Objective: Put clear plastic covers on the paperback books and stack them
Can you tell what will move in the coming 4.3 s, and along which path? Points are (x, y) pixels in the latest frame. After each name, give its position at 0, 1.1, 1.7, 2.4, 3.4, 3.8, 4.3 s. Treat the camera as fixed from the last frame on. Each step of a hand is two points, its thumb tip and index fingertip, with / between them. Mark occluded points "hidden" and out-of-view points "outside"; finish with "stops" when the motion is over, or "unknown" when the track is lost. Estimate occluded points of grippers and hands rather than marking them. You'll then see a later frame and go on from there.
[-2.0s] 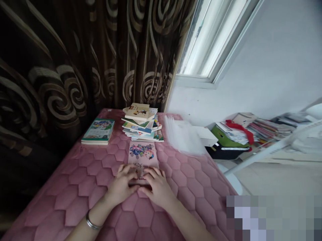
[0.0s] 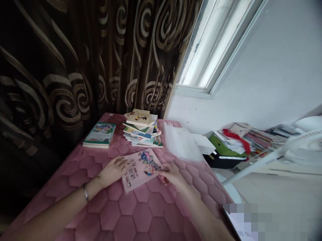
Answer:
pink paperback with cartoon cover: (141, 169) (141, 160) (142, 161) stops
left hand: (122, 169)/(130, 168) (137, 178)/(141, 176) (128, 175)/(132, 175) (125, 175)/(130, 176) (122, 174)/(132, 173) (124, 177)/(131, 175) (125, 175)/(131, 173)
right hand: (157, 171)/(160, 167) (146, 177)/(145, 174) (153, 175)/(153, 177) (162, 178)/(156, 176) (162, 175)/(153, 174) (159, 173)/(153, 171) (146, 154)/(146, 152)

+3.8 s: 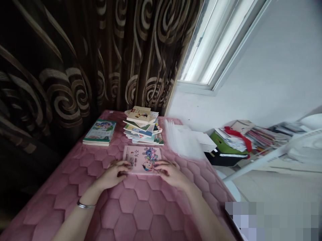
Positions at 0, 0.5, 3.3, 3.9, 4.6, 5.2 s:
pink paperback with cartoon cover: (142, 159) (143, 161) (147, 165) (142, 165) (143, 165) (147, 156)
left hand: (124, 174)/(131, 172) (125, 172)/(131, 171) (126, 166)/(131, 159) (127, 160)/(126, 151) (130, 162)/(131, 155) (138, 147)/(136, 147)
right hand: (160, 170)/(153, 169) (146, 151)/(146, 150) (160, 167)/(154, 160) (156, 161)/(153, 160) (155, 162)/(152, 160) (158, 147)/(155, 151)

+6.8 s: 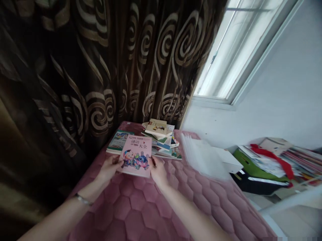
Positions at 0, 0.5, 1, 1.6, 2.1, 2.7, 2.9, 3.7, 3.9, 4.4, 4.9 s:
pink paperback with cartoon cover: (136, 155) (124, 140) stops
left hand: (126, 161)/(123, 158) (113, 144)/(113, 143) (112, 151)/(112, 143) (111, 150)/(112, 144) (111, 150)/(112, 144) (110, 150)/(111, 145) (110, 150)/(111, 145) (109, 150)/(111, 145) (108, 150)/(111, 145) (116, 168)/(118, 159) (150, 185)/(149, 175)
right hand: (149, 159)/(146, 157) (132, 140)/(131, 142) (131, 142)/(130, 145) (128, 152)/(127, 146) (128, 153)/(127, 147) (128, 154)/(128, 147) (128, 153)/(128, 147) (128, 153)/(127, 148) (128, 153)/(127, 148) (147, 176)/(142, 171) (166, 186)/(159, 181)

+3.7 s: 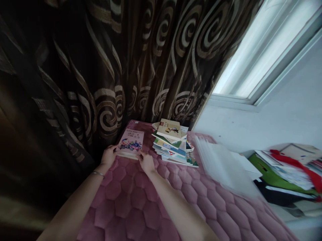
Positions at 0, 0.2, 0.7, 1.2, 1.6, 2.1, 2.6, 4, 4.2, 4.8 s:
clear plastic book cover: hidden hidden hidden hidden hidden (225, 162) (234, 166) (188, 195) (187, 197) (176, 204)
left hand: (117, 152)/(119, 146) (117, 152)/(119, 146) (126, 174)/(128, 163) (164, 196)/(162, 184) (164, 194)/(161, 182) (165, 195)/(163, 183) (165, 196)/(163, 184) (189, 231)/(195, 203) (176, 218)/(188, 200) (138, 205)/(143, 191)
right hand: (138, 156)/(137, 150) (138, 156)/(137, 151) (161, 186)/(155, 179) (185, 200)/(176, 193) (213, 186)/(204, 179) (228, 183)/(221, 177) (256, 179)/(247, 178) (205, 207)/(197, 198) (200, 204)/(196, 198) (209, 207)/(201, 188)

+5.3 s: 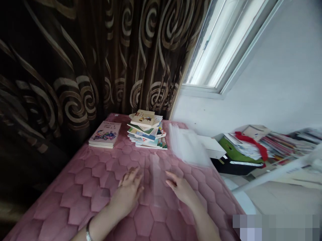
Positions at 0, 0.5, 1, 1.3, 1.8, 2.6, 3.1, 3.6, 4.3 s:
cream paperback with red title band: (143, 118) (143, 118) (142, 118) (140, 119) (141, 133) (156, 170) (158, 172) (160, 176) (160, 177)
clear plastic book cover: (146, 184) (148, 180) (145, 176) (144, 176) (143, 180) (141, 179) (140, 177) (141, 180) (142, 179)
left hand: (138, 186)/(143, 174) (154, 206)/(160, 186) (154, 211)/(159, 186) (155, 211)/(159, 186) (156, 207)/(159, 186) (136, 195)/(142, 186) (140, 201)/(141, 174) (141, 208)/(144, 174) (142, 207)/(145, 175)
right hand: (169, 180)/(165, 171) (165, 158)/(163, 154) (148, 120)/(149, 122) (146, 121)/(146, 123) (150, 137)/(149, 139) (163, 178)/(162, 179) (166, 169)/(165, 170) (166, 174)/(164, 175) (167, 176)/(169, 179)

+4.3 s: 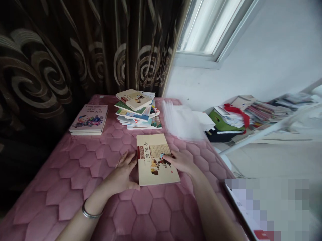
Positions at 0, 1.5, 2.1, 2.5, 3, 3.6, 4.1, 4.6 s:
clear plastic book cover: (136, 163) (138, 164) (137, 165) (138, 164) (138, 165) (136, 167) (132, 165) (128, 161)
left hand: (139, 189)/(140, 158) (139, 191)/(139, 157) (141, 195)/(140, 158) (141, 193)/(140, 158) (145, 184)/(138, 157) (110, 157)/(103, 152) (106, 161)/(103, 163) (105, 155)/(104, 159)
right hand: (163, 155)/(164, 158) (164, 154)/(164, 157) (164, 153)/(164, 157) (164, 153)/(164, 156) (165, 149)/(168, 148) (162, 152)/(165, 152) (161, 152)/(163, 155) unknown

